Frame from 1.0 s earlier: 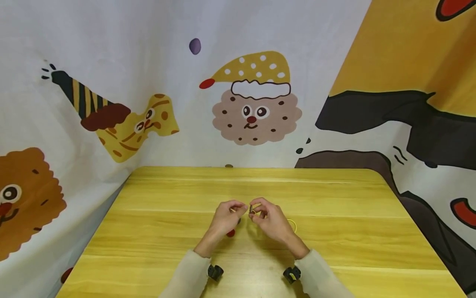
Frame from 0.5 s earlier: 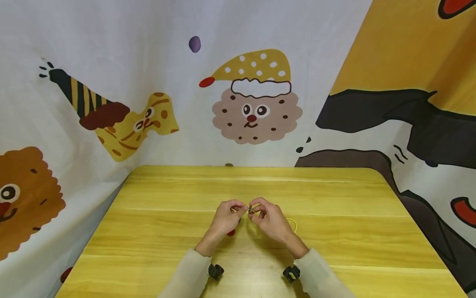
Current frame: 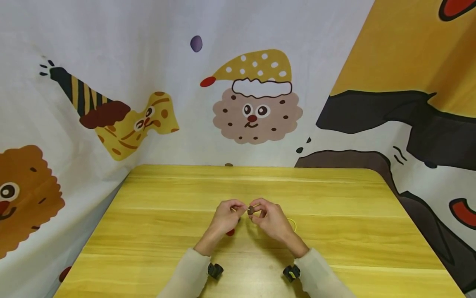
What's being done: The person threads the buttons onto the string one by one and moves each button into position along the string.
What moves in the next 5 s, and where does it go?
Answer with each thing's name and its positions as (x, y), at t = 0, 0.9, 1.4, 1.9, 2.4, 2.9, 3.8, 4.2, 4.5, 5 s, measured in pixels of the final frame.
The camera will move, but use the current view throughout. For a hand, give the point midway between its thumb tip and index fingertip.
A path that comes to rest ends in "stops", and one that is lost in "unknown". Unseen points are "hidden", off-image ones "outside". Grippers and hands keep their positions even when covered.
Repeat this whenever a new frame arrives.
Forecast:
brown button: (251, 210) (253, 211) (254, 212) (256, 213) (257, 213) (263, 214) (266, 217) stops
right hand: (250, 214) (253, 215) (254, 215) (255, 216) (257, 218) (263, 218) (269, 221) stops

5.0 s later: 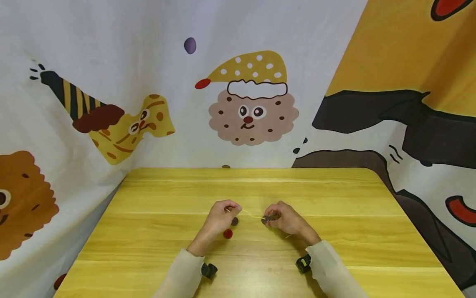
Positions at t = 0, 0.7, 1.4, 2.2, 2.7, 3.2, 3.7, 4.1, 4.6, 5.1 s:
yellow string: (254, 217) (254, 216) (255, 213) (255, 212) (255, 215) (256, 216) (282, 221) stops
left hand: (242, 210) (242, 208) (243, 208) (242, 207) (241, 209) (241, 211) (235, 214) (228, 227) (229, 231) (230, 234)
right hand: (267, 224) (268, 224) (268, 223) (248, 211) (246, 215) (245, 218) (245, 223) (245, 227) stops

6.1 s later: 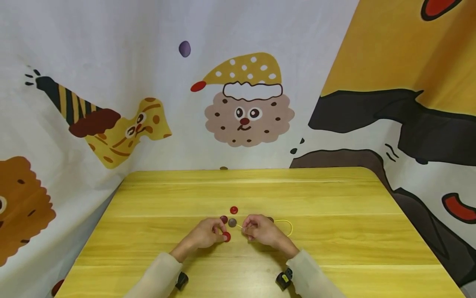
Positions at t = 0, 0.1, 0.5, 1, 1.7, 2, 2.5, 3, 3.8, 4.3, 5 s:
yellow string: (282, 221) (282, 221) (282, 221) (282, 221) (286, 221) (288, 222) (254, 212) (254, 212) (254, 214) (253, 224) (252, 225)
red button: (226, 237) (226, 237) (226, 236) (226, 236) (227, 230) (228, 223) (231, 215) (233, 213) (238, 211) stops
left hand: (227, 238) (226, 238) (226, 239) (225, 238) (227, 230) (227, 223) (231, 215) (232, 213) (236, 211) stops
right hand: (244, 232) (244, 233) (244, 230) (244, 225) (247, 218) (248, 215) (249, 213) (249, 214) (247, 216) stops

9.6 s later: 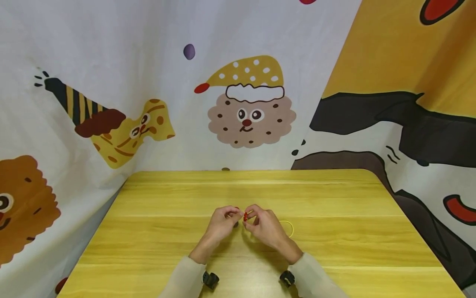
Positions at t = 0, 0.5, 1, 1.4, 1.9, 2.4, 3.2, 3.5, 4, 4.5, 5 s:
red button: (246, 217) (246, 217) (246, 216) (247, 216) (248, 216) (250, 216) (252, 217) (253, 218) (255, 218) stops
left hand: (244, 215) (244, 214) (242, 213) (240, 212) (239, 212) (238, 211) stops
right hand: (245, 220) (246, 220) (246, 219) (247, 220) (248, 220) (249, 220) (252, 221) (254, 222) (256, 222) stops

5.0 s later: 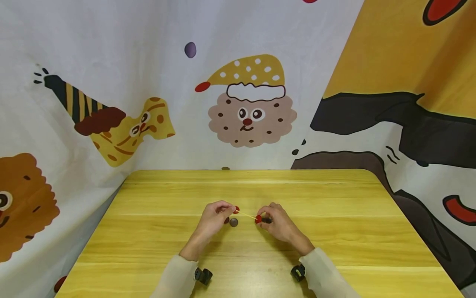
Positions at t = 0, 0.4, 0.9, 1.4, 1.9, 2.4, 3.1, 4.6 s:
right hand: (258, 223) (259, 223) (261, 225) (261, 225) (261, 226) (261, 225) (257, 218) (244, 214)

